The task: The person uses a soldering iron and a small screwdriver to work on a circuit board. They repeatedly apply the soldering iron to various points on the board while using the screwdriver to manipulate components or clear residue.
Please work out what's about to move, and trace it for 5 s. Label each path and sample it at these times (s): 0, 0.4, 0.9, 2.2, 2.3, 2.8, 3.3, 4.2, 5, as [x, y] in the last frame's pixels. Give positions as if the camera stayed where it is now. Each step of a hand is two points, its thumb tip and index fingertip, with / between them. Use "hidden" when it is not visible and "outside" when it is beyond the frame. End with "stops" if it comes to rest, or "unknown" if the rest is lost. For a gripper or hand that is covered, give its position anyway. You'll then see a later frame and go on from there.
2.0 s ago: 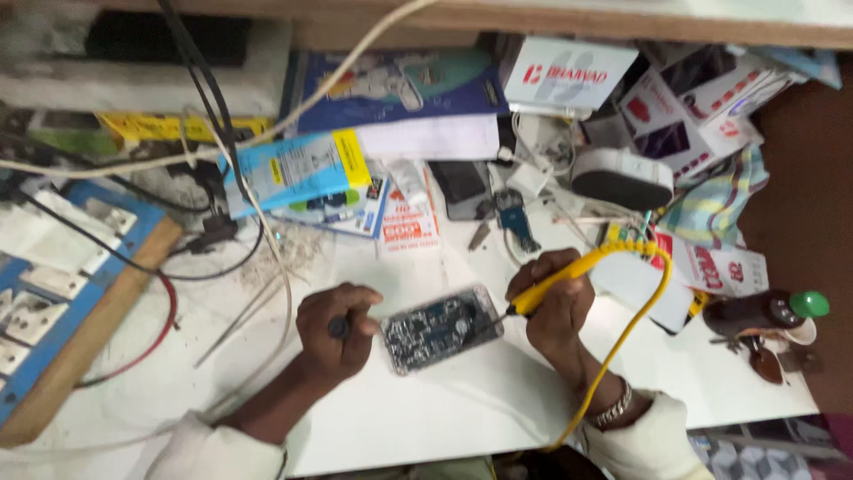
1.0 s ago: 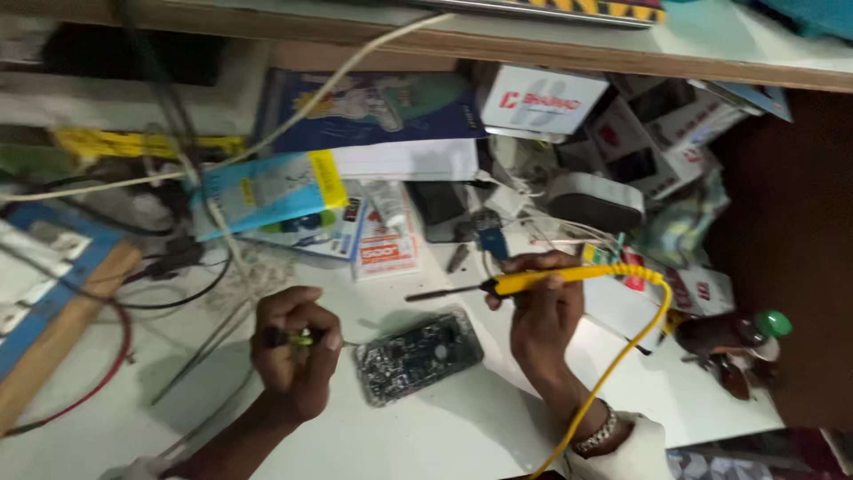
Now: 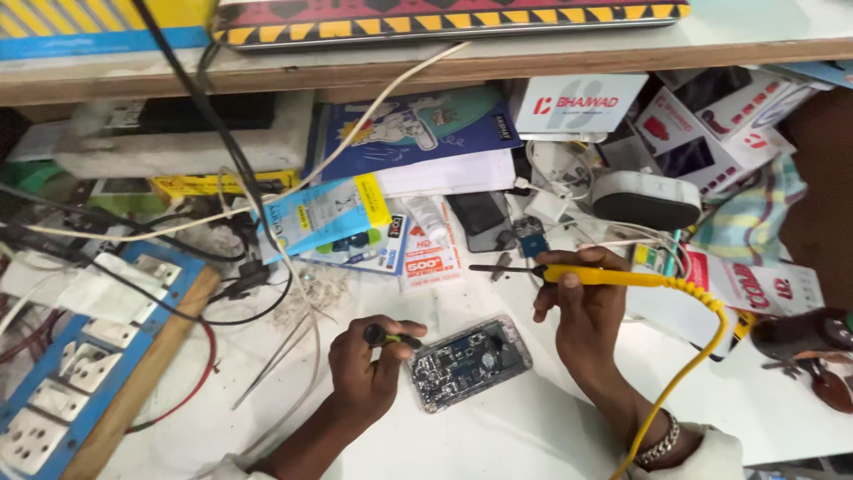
yellow soldering iron: [581, 276] [568, 290] [570, 299] [557, 313] [548, 317] [530, 322] stops
small black and green screwdriver: [392, 339] [391, 333] [390, 332] [391, 334] [389, 338] [397, 335] [410, 332] stops
left hand: [410, 336]/[395, 326] [412, 332]/[399, 324] [416, 329]/[399, 330] [388, 332]/[395, 338] [391, 330]/[395, 337] [408, 327]/[398, 322] [428, 336]/[412, 330] stops
right hand: [571, 273]/[584, 258] [555, 288]/[560, 270] [571, 304]/[576, 272] [579, 309]/[560, 269] [568, 316]/[546, 276] [541, 324]/[525, 285] [536, 325]/[518, 287] stops

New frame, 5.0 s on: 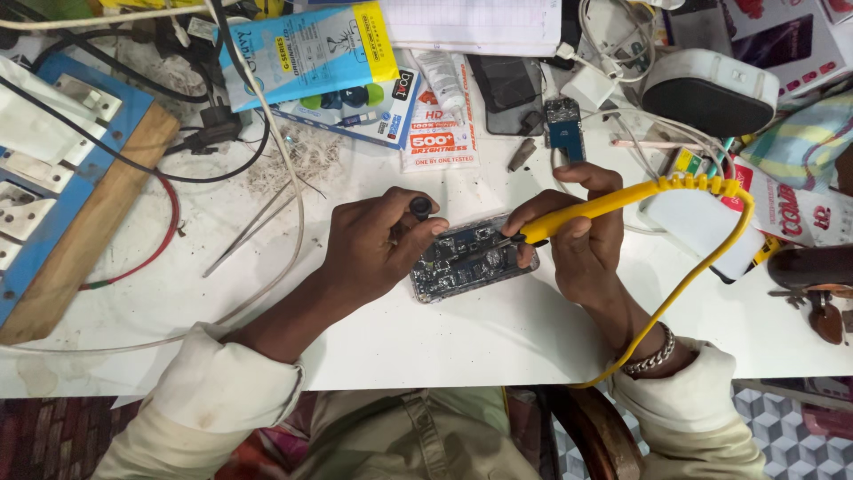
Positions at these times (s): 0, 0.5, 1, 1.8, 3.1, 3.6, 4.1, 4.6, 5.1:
yellow soldering iron: [565, 219] [565, 219] [565, 222] [613, 209] stops
right hand: [580, 221]/[562, 178] [579, 225]/[563, 178] [572, 231]/[557, 186] [654, 206]/[622, 189] [631, 208]/[606, 184] [633, 202]/[617, 183] [629, 205]/[618, 190] [640, 209]/[618, 189] [630, 206]/[613, 187]

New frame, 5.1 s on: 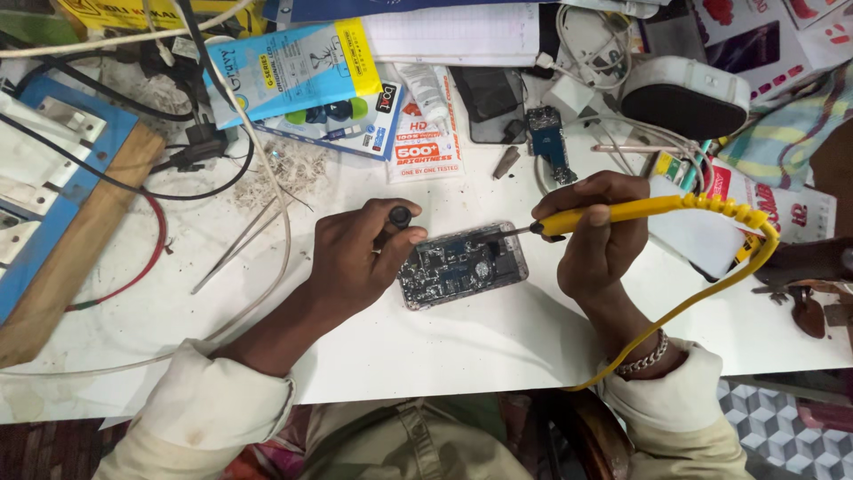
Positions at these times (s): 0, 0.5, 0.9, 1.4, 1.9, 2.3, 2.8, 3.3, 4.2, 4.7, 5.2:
yellow soldering iron: [586, 216] [593, 220] [595, 233] [598, 239] [616, 202] [599, 221] [590, 224] [590, 227] [585, 222] [583, 219] [581, 214]
small black and green screwdriver: [400, 223] [397, 224] [394, 236] [381, 243] [381, 221] [382, 224] [387, 224] [385, 232] [400, 234] stops
left hand: [422, 230]/[410, 213] [417, 228]/[412, 207] [416, 237]/[411, 216] [401, 242]/[388, 223] [376, 206]/[371, 206] [391, 212]/[370, 222] [401, 217]/[368, 228] [394, 212]/[366, 233] [424, 238]/[385, 248] stops
right hand: [605, 208]/[589, 190] [601, 215]/[590, 197] [591, 243]/[586, 208] [592, 247]/[590, 207] [673, 187]/[636, 168] [630, 212]/[612, 189] [611, 217]/[603, 194] [614, 226]/[602, 195] [609, 220]/[596, 193] [603, 216]/[589, 193] [591, 206]/[587, 190]

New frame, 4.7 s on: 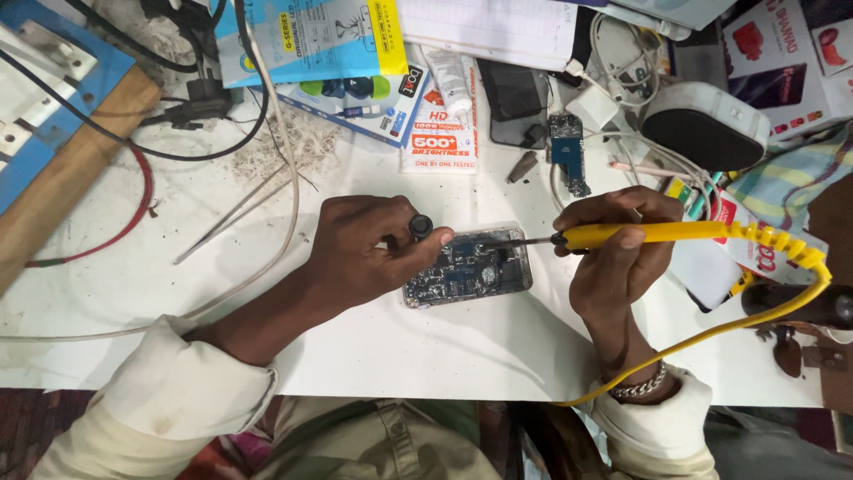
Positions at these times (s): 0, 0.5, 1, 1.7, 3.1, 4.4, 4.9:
left hand: [446, 238]/[401, 247] [446, 239]/[406, 244] [450, 241]/[404, 244] [449, 243]/[405, 239] [436, 228]/[417, 218] [431, 231]/[415, 229] [432, 229]/[417, 230]
right hand: [638, 235]/[620, 209] [625, 222]/[617, 205] [620, 217]/[616, 207] [626, 221]/[621, 212] [626, 212]/[617, 204] [617, 236]/[611, 213] [621, 237]/[611, 211]

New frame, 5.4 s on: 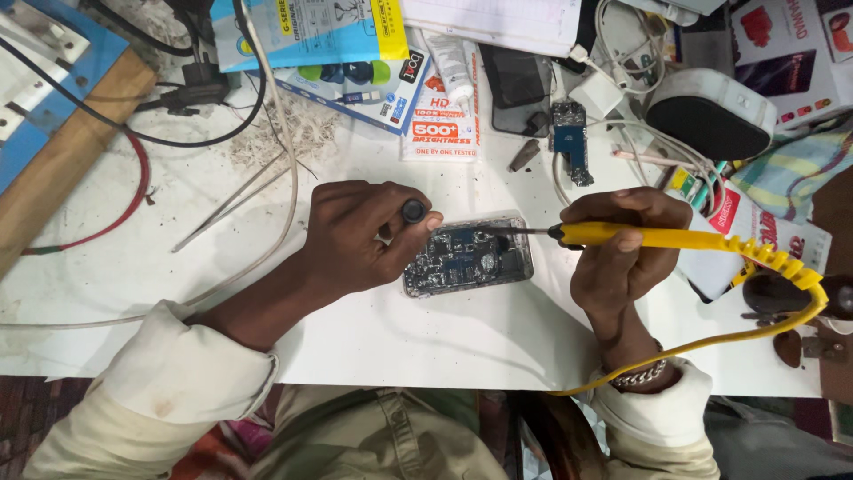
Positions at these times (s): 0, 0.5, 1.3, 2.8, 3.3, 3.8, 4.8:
yellow soldering iron: [610, 235] [612, 233] [645, 259] [632, 261] [634, 257] [630, 265] [621, 268]
small black and green screwdriver: [414, 217] [410, 216] [398, 212] [398, 221] [402, 210] [428, 181] [447, 185]
left hand: [435, 216]/[419, 218] [434, 216]/[417, 214] [424, 209]/[413, 208] [408, 220]/[400, 218] [389, 175]/[396, 196] [420, 254]/[429, 244] [407, 259]/[466, 212]
right hand: [632, 236]/[627, 200] [634, 234]/[624, 199] [644, 265]/[619, 210] [644, 285]/[610, 216] [640, 276]/[612, 211] [616, 281]/[608, 221] [600, 278]/[598, 226]

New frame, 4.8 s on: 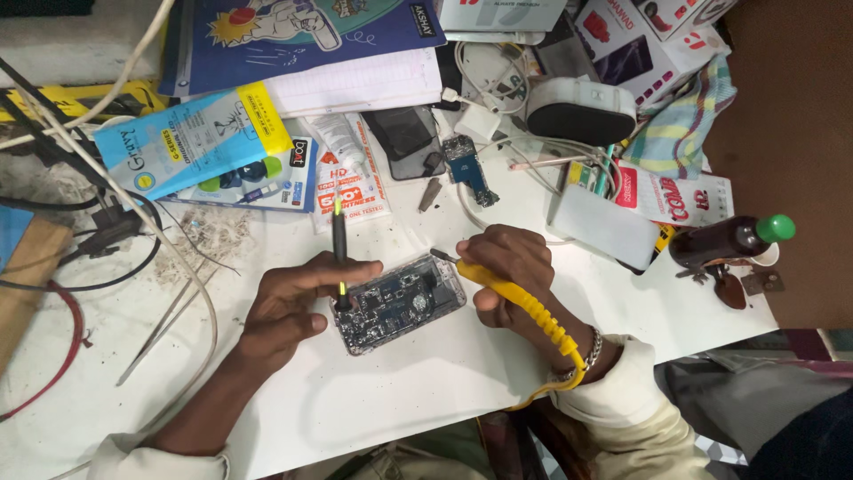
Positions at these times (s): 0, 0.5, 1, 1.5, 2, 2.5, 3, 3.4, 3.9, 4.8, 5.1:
small black and green screwdriver: [340, 253] [341, 265] [335, 258] [306, 282] [300, 283] [302, 295] [303, 300] [303, 299] [304, 300] [275, 256] [292, 276]
left hand: [319, 331]/[367, 270] [320, 325]/[352, 257] [326, 318]/[351, 255] [320, 273]/[326, 264] [299, 280]/[310, 274] [299, 278]/[311, 289] [298, 285]/[310, 298] [299, 280]/[311, 295] [301, 282]/[312, 297] [281, 265]/[277, 244] [304, 276]/[304, 263]

